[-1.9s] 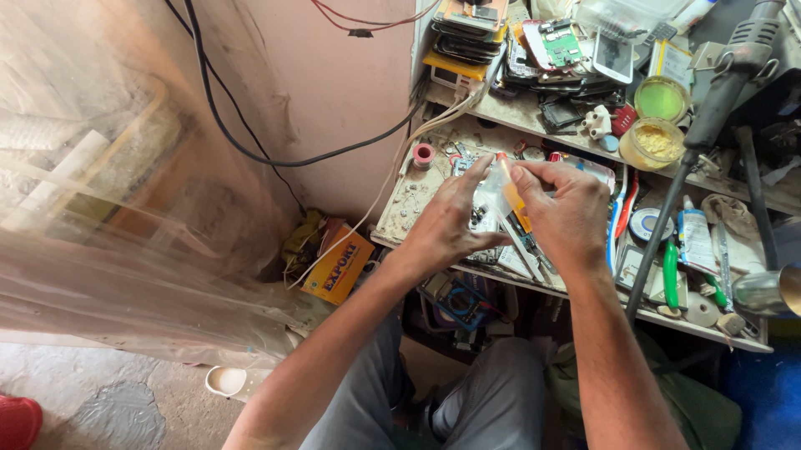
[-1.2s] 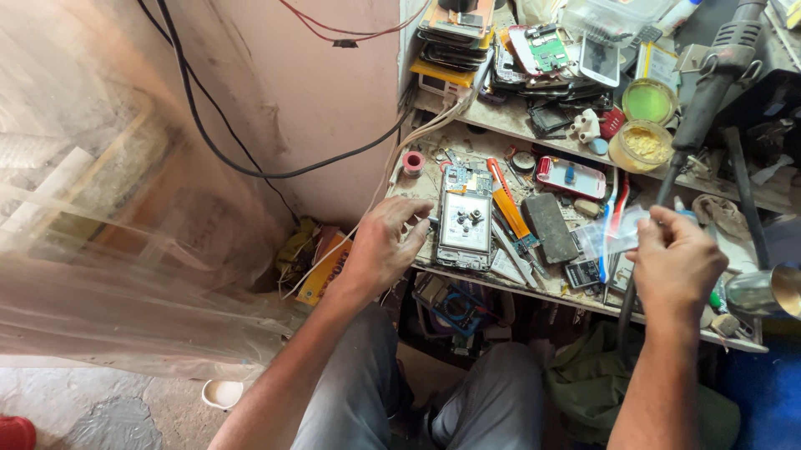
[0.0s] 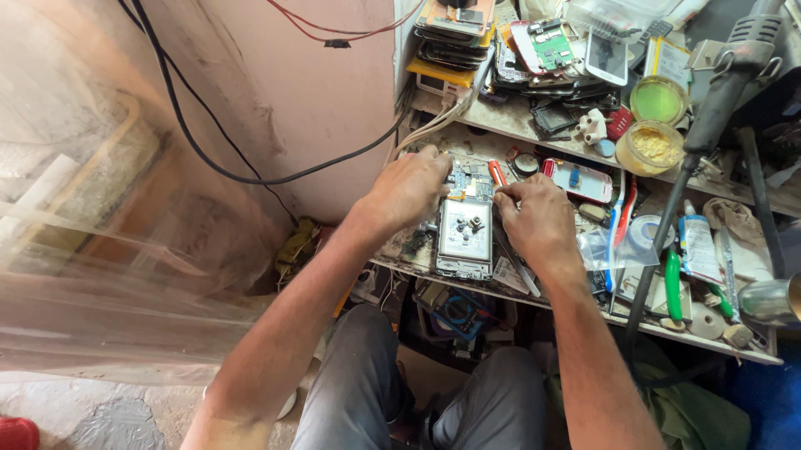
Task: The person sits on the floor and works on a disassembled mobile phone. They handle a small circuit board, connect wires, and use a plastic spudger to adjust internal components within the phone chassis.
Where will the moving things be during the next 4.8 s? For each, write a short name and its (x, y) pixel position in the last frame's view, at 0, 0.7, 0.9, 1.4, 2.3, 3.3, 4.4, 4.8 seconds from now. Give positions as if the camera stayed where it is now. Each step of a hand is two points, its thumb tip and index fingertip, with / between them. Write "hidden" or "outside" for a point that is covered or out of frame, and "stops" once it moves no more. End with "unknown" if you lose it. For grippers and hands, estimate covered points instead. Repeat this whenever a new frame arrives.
small blue circuit board with wire: (469, 179) (465, 178) (465, 177) (475, 169) (427, 277) (431, 328) (423, 338) (424, 338)
left hand: (449, 189)/(442, 174) (449, 191)/(445, 174) (440, 187)/(438, 171) (445, 184)/(443, 179) (418, 271)/(427, 239) (408, 321)/(422, 298) (405, 328)/(421, 309) (409, 331)/(423, 312)
right hand: (499, 198)/(501, 192) (483, 177)/(488, 177) (490, 170)/(494, 167) (506, 171)/(511, 157) (510, 223)/(512, 213) (472, 333)/(480, 314) (493, 220)/(503, 214) (507, 229)/(510, 222)

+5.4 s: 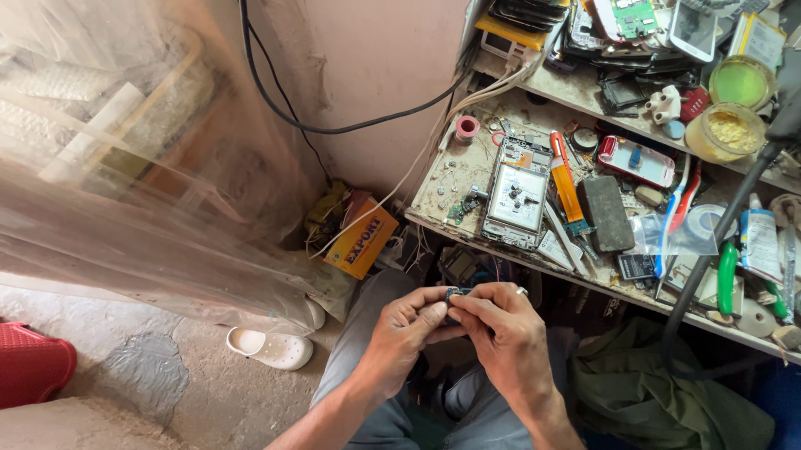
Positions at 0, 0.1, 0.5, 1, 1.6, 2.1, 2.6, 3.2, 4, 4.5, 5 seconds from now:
small blue circuit board with wire: (458, 297) (460, 297) (479, 311) (479, 315) (471, 320) (462, 329) (469, 344) (457, 333) (472, 345) stops
left hand: (441, 304)/(458, 296) (442, 303)/(459, 295) (451, 311)/(464, 298) (450, 312)/(462, 301) (446, 317)/(460, 310) (428, 316)/(452, 312) (417, 317)/(431, 286) (436, 318)/(433, 284) (440, 337)/(450, 340) (448, 345)/(451, 340) (451, 348)/(445, 322)
right hand: (454, 311)/(457, 293) (453, 312)/(463, 289) (470, 321)/(488, 282) (480, 321)/(494, 283) (467, 327)/(476, 302) (467, 331)/(472, 306) (477, 346)/(489, 315) (442, 349)/(446, 326) (463, 357)/(500, 307) (461, 358)/(494, 307) (466, 357)/(484, 315)

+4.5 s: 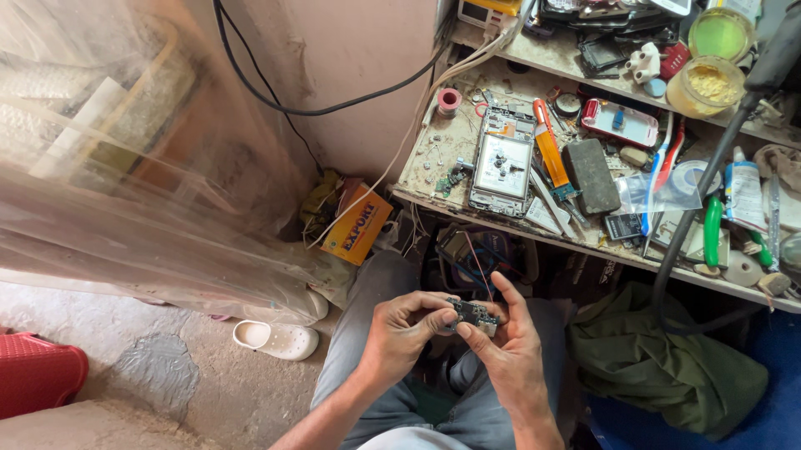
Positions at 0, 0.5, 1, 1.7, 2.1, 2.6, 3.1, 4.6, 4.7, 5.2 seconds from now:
small blue circuit board with wire: (472, 315) (474, 315) (475, 317) (480, 324) (476, 322) (476, 291) (481, 272) (481, 311) stops
left hand: (449, 315)/(452, 310) (452, 318)/(445, 294) (454, 320)/(452, 304) (457, 329)/(456, 310) (454, 326)/(454, 309) (467, 300)/(466, 280) (463, 271)/(467, 271) (460, 312)/(460, 311) stops
right hand: (463, 327)/(493, 275) (467, 325)/(483, 284) (466, 328)/(471, 300) (469, 329)/(474, 311) (466, 332)/(469, 310) (468, 287)/(469, 272) unknown

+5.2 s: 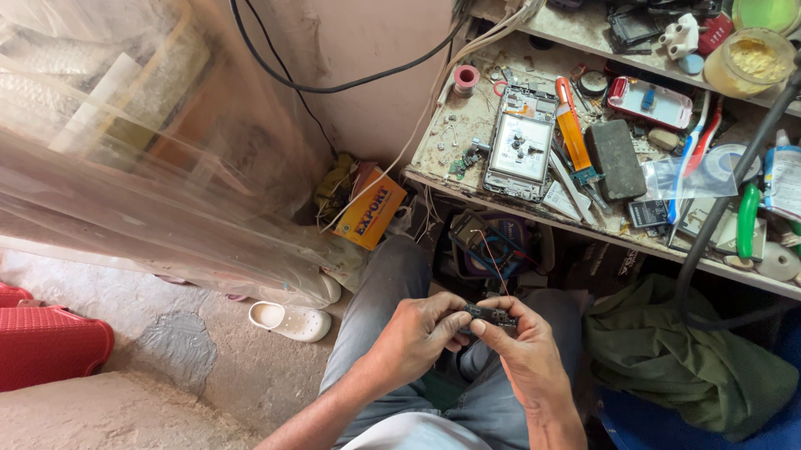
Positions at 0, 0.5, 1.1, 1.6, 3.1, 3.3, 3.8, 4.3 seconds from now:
small blue circuit board with wire: (491, 319) (488, 319) (537, 328) (561, 321) (520, 331) (523, 339) stops
small black camera module: hidden hidden hidden hidden (500, 334) (506, 348) (500, 354) (499, 354)
tiny phone component with silver connector: hidden hidden hidden hidden (507, 318) (514, 325) (516, 330) (514, 335)
left hand: (467, 314)/(470, 318) (464, 316)/(471, 317) (487, 218)/(486, 203) (518, 154)/(509, 153) (494, 319)/(503, 305) (501, 324)/(510, 311) (504, 331)/(512, 321) (505, 333)/(511, 324)
right hand: (478, 325)/(479, 308) (483, 325)/(479, 309) (537, 335)/(534, 313) (562, 332)/(583, 294) (539, 335)/(533, 327) (544, 334)/(532, 332) (534, 334)/(515, 331) (524, 340)/(513, 336)

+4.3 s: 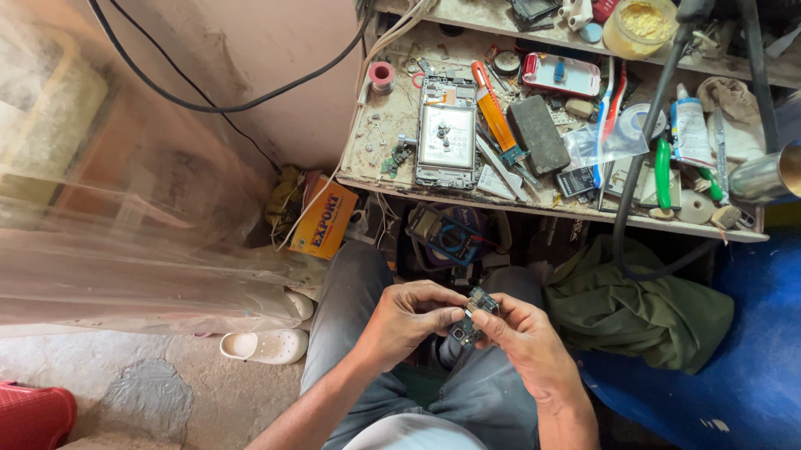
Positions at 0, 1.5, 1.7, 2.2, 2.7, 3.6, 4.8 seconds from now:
small blue circuit board with wire: (474, 318) (475, 316) (479, 318) (479, 318) (470, 301) (512, 302) (506, 299)
small black camera module: (458, 334) (464, 334) (468, 337) (468, 335) (454, 312) hidden hidden
tiny phone component with silver connector: hidden hidden hidden hidden (447, 144) (441, 151) (475, 268)
left hand: (459, 312)/(465, 302) (460, 314)/(463, 311) (461, 316)/(464, 314) (460, 316)/(463, 309) (445, 303)/(446, 283) (426, 136)/(441, 137) (460, 282)/(462, 269)
right hand: (479, 315)/(470, 313) (472, 319)/(467, 315) (472, 317)/(468, 316) (473, 316)/(469, 312) (490, 303)/(483, 296) (532, 303)/(522, 284) (514, 310)/(515, 288)

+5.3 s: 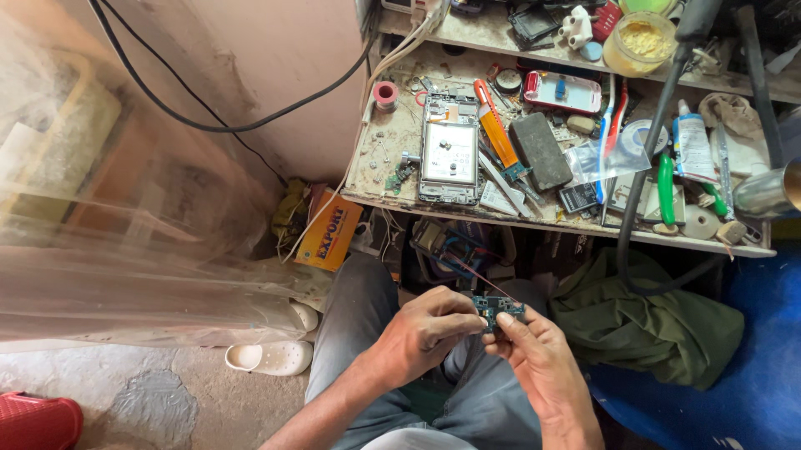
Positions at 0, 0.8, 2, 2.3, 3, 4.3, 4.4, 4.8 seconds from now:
small blue circuit board with wire: (498, 311) (493, 308) (496, 310) (497, 309) (498, 310) (510, 302) stops
tiny phone component with silver connector: (477, 294) (478, 321) (478, 318) hidden hidden (490, 308) stops
left hand: (465, 336)/(481, 322) (470, 320)/(471, 305) (469, 313)/(474, 315) (469, 313)/(475, 313) (473, 315)/(476, 317) (432, 248)/(429, 239) (428, 209)/(424, 199) (444, 177)/(443, 168)
right hand: (505, 317)/(493, 314) (491, 320)/(487, 310) (493, 316)/(490, 309) (491, 317)/(494, 303) (485, 319)/(494, 303) (516, 313)/(517, 288) (521, 313)/(519, 286) (524, 314)/(526, 284)

